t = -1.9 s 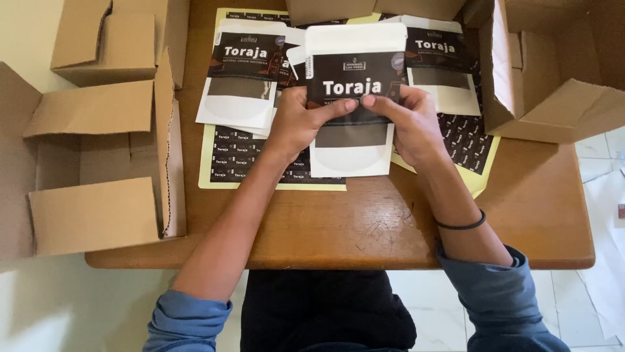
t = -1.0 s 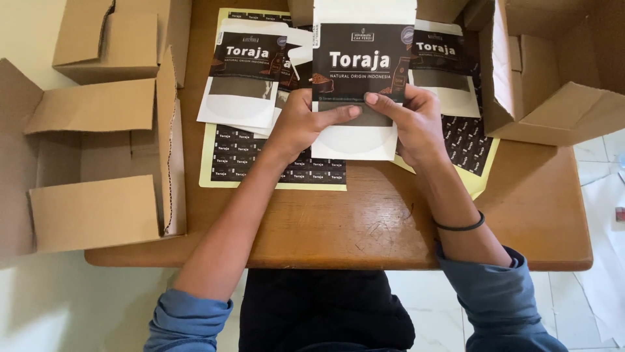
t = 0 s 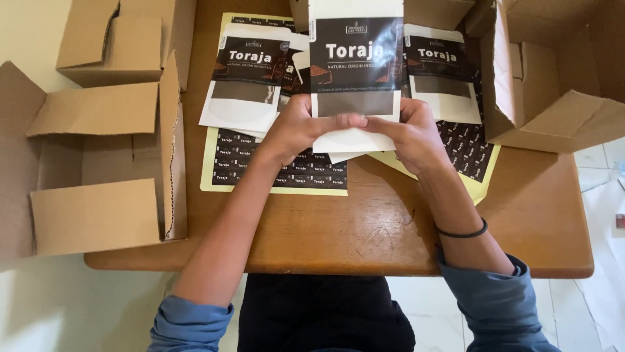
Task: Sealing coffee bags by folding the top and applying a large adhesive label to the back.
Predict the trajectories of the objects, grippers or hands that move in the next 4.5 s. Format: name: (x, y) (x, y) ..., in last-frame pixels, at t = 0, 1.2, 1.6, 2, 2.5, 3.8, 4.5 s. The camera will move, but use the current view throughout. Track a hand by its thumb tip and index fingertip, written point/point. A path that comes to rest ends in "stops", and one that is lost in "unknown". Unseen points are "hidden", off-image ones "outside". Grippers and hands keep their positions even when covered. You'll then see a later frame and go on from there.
white Toraja coffee pouch with dark label: (355, 72) (357, 59) (356, 58) (359, 61) (361, 77) (364, 92) (360, 106)
left hand: (343, 114)/(338, 108) (355, 140)/(350, 124) (351, 121)/(340, 109) (356, 120)/(348, 112) (359, 120)/(354, 106) (360, 108)/(357, 103) (350, 115)/(343, 110)
right hand: (357, 121)/(359, 106) (360, 131)/(358, 116) (363, 129)/(362, 112) (359, 124)/(360, 97) (364, 118)/(365, 103) (367, 109)/(373, 102) (367, 109)/(373, 99)

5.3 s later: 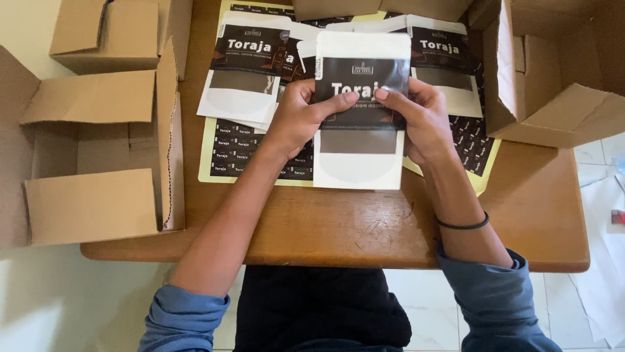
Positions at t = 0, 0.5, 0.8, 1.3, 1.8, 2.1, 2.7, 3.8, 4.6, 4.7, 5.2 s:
white Toraja coffee pouch with dark label: (360, 110) (359, 123) (361, 127) (359, 134) (359, 143) (360, 143) (362, 145) (359, 147) (356, 143) stops
left hand: (359, 95)/(353, 93) (361, 105)/(353, 99) (357, 98)/(352, 97) (358, 100)/(353, 96) (355, 102)/(350, 100) (364, 100)/(358, 100) (360, 100)/(355, 96) (356, 104)/(338, 78) (352, 96)/(331, 73) (351, 95)/(327, 78) (340, 83)/(317, 74)
right hand: (372, 94)/(377, 87) (371, 99)/(375, 92) (371, 100)/(374, 95) (366, 100)/(371, 99) (364, 105)/(369, 105) (362, 100)/(366, 100) (366, 92)/(374, 100) (365, 99)/(379, 73) (377, 94)/(389, 76) (377, 95)/(386, 75) (382, 87)/(391, 71)

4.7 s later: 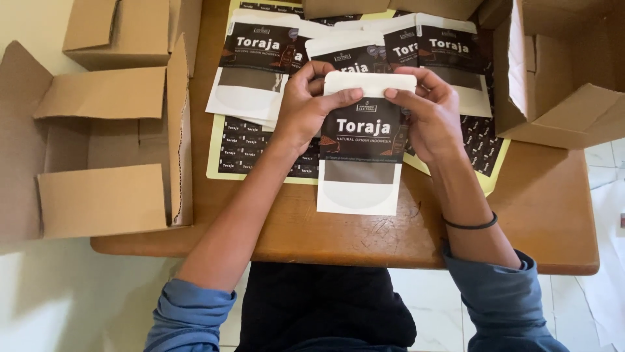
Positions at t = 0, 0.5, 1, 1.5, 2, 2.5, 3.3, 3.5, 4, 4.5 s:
left hand: (360, 94)/(336, 76) (349, 81)/(326, 72) (342, 72)/(320, 73) (341, 67)/(324, 69) (356, 78)/(339, 69) (368, 87)/(347, 66) (370, 99)/(361, 82) (359, 77)/(356, 80) (368, 101)/(354, 77) (371, 112)/(354, 89)
right hand: (386, 93)/(396, 74) (391, 86)/(401, 69) (410, 68)/(400, 70) (405, 71)/(424, 112) (406, 75)/(399, 103) (378, 88)/(384, 96) (374, 99)/(379, 98) (371, 99)/(375, 102) (370, 93)/(375, 98) (369, 103)/(376, 94)

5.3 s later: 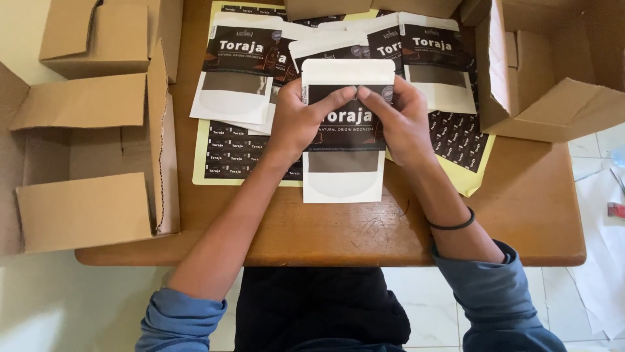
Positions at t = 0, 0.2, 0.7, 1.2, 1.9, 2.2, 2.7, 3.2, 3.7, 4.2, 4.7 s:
white Toraja coffee pouch with dark label: (345, 130) (350, 121) (351, 134) (346, 143) (346, 143) (344, 120) (352, 78) (361, 63) (355, 61) (359, 56) (361, 47)
left hand: (352, 86)/(334, 96) (312, 61)/(319, 61) (308, 58)/(327, 56) (282, 56)/(373, 71) (320, 74)/(298, 109) (322, 86)/(312, 101) (361, 108)/(331, 83) (330, 73)/(344, 71) (355, 87)/(347, 82) (344, 79)/(346, 79) (359, 91)/(347, 89)
right hand: (361, 87)/(365, 88) (376, 82)/(372, 82) (390, 78)/(377, 78) (348, 114)/(397, 32) (376, 80)/(407, 122) (380, 77)/(391, 107) (357, 102)/(360, 86) (395, 73)/(381, 68) (359, 88)/(360, 80) (384, 76)/(376, 90) (402, 69)/(392, 91)

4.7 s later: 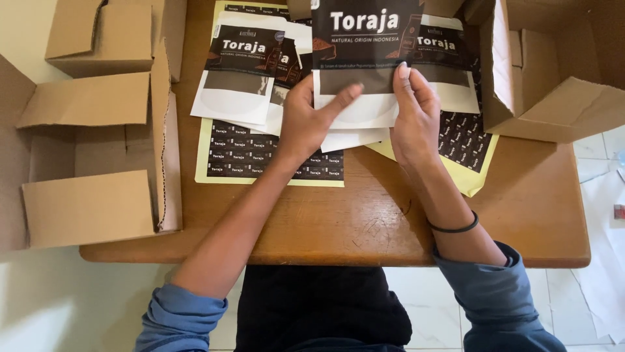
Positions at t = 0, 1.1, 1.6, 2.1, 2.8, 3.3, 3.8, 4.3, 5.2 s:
white Toraja coffee pouch with dark label: (361, 47) (360, 36) (356, 35) (359, 26) (360, 23) (361, 21) (356, 16) (364, 18) (364, 20)
left hand: (359, 90)/(348, 89) (349, 76)/(345, 82) (351, 82)/(346, 93) (345, 74)/(342, 77) (333, 71)/(339, 80) (352, 83)/(344, 77) (316, 70)/(333, 76) (338, 74)/(343, 78) (319, 71)/(339, 81)
right hand: (402, 69)/(393, 91) (404, 71)/(394, 62) (371, 82)/(369, 72) (389, 75)/(378, 73) (387, 72)/(371, 79) (362, 93)/(372, 79) (395, 74)/(381, 75) (379, 78)/(375, 77) (390, 74)/(376, 76)

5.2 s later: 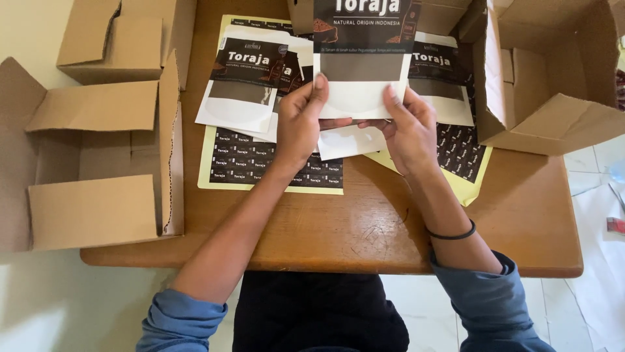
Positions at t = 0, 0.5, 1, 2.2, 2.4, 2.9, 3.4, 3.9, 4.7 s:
white Toraja coffee pouch with dark label: (364, 36) (367, 47) (355, 51) (364, 73) (362, 70) (381, 66) (374, 80) (357, 83) (365, 101)
left hand: (321, 82)/(339, 92) (362, 104)/(352, 84) (330, 88)/(337, 99) (341, 87)/(335, 121) (327, 80)/(332, 115) (342, 85)/(334, 60) (349, 97)/(351, 101) (359, 122)/(344, 100) (357, 108)/(343, 123)
right hand: (388, 86)/(375, 88) (364, 97)/(375, 85) (399, 89)/(389, 89) (374, 87)/(371, 93) (393, 84)/(384, 93) (408, 86)/(386, 79) (378, 91)/(384, 82) (353, 117)/(368, 86) (361, 109)/(371, 104)

